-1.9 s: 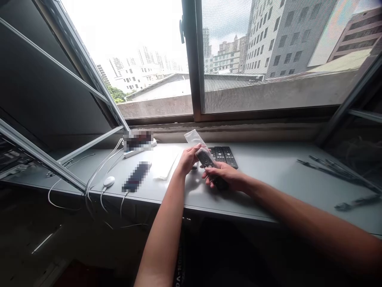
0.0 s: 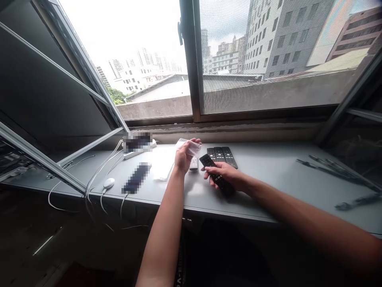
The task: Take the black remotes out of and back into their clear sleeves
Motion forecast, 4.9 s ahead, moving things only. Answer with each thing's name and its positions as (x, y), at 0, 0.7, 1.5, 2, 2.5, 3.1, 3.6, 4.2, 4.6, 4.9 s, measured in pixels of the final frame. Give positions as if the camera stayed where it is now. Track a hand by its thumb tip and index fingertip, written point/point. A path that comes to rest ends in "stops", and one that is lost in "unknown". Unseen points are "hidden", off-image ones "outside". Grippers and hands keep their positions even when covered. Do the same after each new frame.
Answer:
black remote control: (217, 175) (219, 170) (218, 170) (217, 174) (215, 176) (224, 166) (216, 158) stops
clear plastic sleeve: (189, 147) (196, 151) (190, 143) (168, 151) (167, 161) stops
left hand: (192, 141)/(196, 140) (200, 145)/(205, 145) (188, 144)/(188, 143) (167, 149)/(167, 147) (164, 153)/(163, 152) (222, 143)/(222, 141) (194, 146)/(198, 145) (198, 153)/(200, 151) stops
right hand: (204, 168)/(205, 170) (206, 164)/(202, 158) (205, 165)/(201, 159) (204, 169)/(199, 167) (203, 172)/(197, 172) (222, 147)/(212, 156) (218, 153)/(208, 155) (218, 151)/(209, 153) (219, 150)/(214, 152) (217, 150)/(210, 152)

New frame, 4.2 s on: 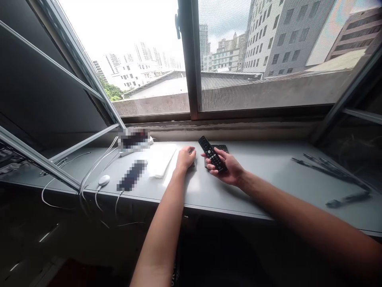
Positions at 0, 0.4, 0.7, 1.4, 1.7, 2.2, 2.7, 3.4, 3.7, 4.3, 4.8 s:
black remote control: (212, 154) (213, 154) (213, 155) (214, 157) (209, 160) (211, 154) (210, 156) (205, 162) (203, 161) (193, 155) (197, 158)
left hand: (195, 151)/(196, 149) (196, 152)/(197, 148) (196, 152)/(196, 148) (196, 153)/(196, 148) (196, 153)/(196, 149) (196, 153)/(196, 149) (196, 154)/(196, 149) (191, 138)/(200, 140) (195, 140)/(199, 143) (183, 143)/(189, 146) (191, 148)/(194, 149)
right hand: (214, 149)/(205, 151) (215, 148)/(210, 150) (213, 148)/(206, 150) (216, 146)/(205, 151) (209, 153)/(206, 155) (212, 149)/(208, 151) (203, 165)/(204, 158) (204, 158)/(202, 158) (202, 162)/(201, 153) (200, 173)/(192, 168) (200, 172)/(192, 166)

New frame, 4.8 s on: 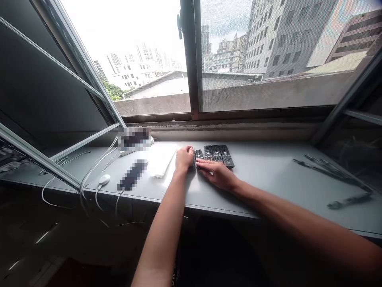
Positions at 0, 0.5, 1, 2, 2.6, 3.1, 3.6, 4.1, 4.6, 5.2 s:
black remote control: hidden hidden (191, 155) (195, 152) (191, 151) (202, 154) (206, 160) (207, 163) (209, 167) (211, 169)
clear plastic sleeve: hidden hidden (191, 153) (195, 152) (192, 153) (205, 160) (209, 165) (207, 164) (209, 164) (207, 160)
left hand: (191, 148)/(194, 149) (192, 148)/(194, 148) (194, 153)/(189, 146) (194, 146)/(180, 136) (185, 142)/(173, 137) (198, 145)/(194, 136) (195, 138)/(207, 142) (198, 140)/(208, 144) (201, 143)/(210, 148) (202, 143)/(211, 149)
right hand: (201, 172)/(193, 166) (201, 172)/(193, 169) (199, 172)/(193, 166) (197, 166)/(198, 164) (205, 159)/(207, 171) (206, 155)/(200, 164) (202, 165)/(205, 169) (202, 166)/(201, 168) stops

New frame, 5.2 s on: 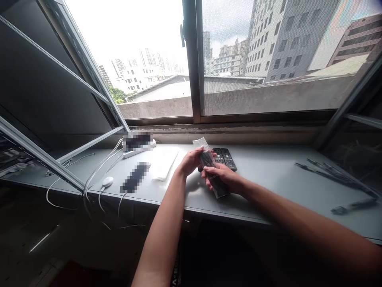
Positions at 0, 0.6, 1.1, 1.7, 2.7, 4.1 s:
black remote control: (213, 172) (214, 172) (215, 175) (217, 178) (220, 172) (226, 182)
clear plastic sleeve: (209, 163) (208, 160) (203, 156) (189, 148) (190, 147) (195, 164)
left hand: (203, 146)/(213, 152) (204, 148)/(215, 156) (203, 147)/(212, 151) (188, 141)/(194, 139) stops
right hand: (203, 168)/(203, 170) (204, 168)/(203, 169) (203, 169)/(204, 173) (204, 168)/(201, 172) (207, 162)/(201, 157) (210, 182)/(199, 182)

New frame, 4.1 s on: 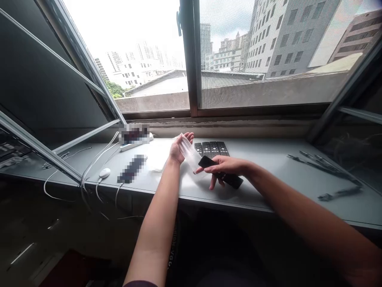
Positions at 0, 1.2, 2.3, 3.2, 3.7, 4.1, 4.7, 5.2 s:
black remote control: (220, 172) (216, 176) (213, 152) (212, 150) (213, 147) (213, 153) (211, 152) (206, 153)
clear plastic sleeve: (190, 155) (161, 154) stops
left hand: (183, 135)/(188, 132) (162, 145)/(160, 146) (194, 131)/(199, 134) (190, 139)/(194, 143) stops
right hand: (204, 171)/(195, 173) (198, 170)/(195, 175) (213, 145)/(204, 148) (211, 145)/(208, 147) (213, 142)/(208, 146) (215, 144)/(207, 144) (208, 149)/(208, 145) (204, 157)/(204, 153)

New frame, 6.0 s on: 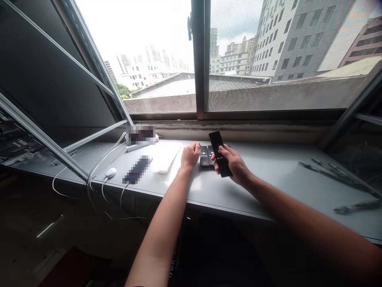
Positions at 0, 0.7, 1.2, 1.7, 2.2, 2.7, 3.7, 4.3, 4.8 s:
black remote control: (220, 154) (213, 156) (191, 153) (192, 158) (197, 157) stops
left hand: (198, 143)/(202, 148) (206, 142)/(199, 153) (189, 138)/(195, 145) (191, 146)/(190, 143) (201, 150)/(203, 149) (203, 153)/(205, 151) (210, 158)/(207, 151) stops
right hand: (219, 146)/(216, 151) (214, 151)/(209, 155) (205, 160)/(205, 162) (206, 160)/(205, 163) (212, 159)/(211, 153) (211, 167)/(213, 155) stops

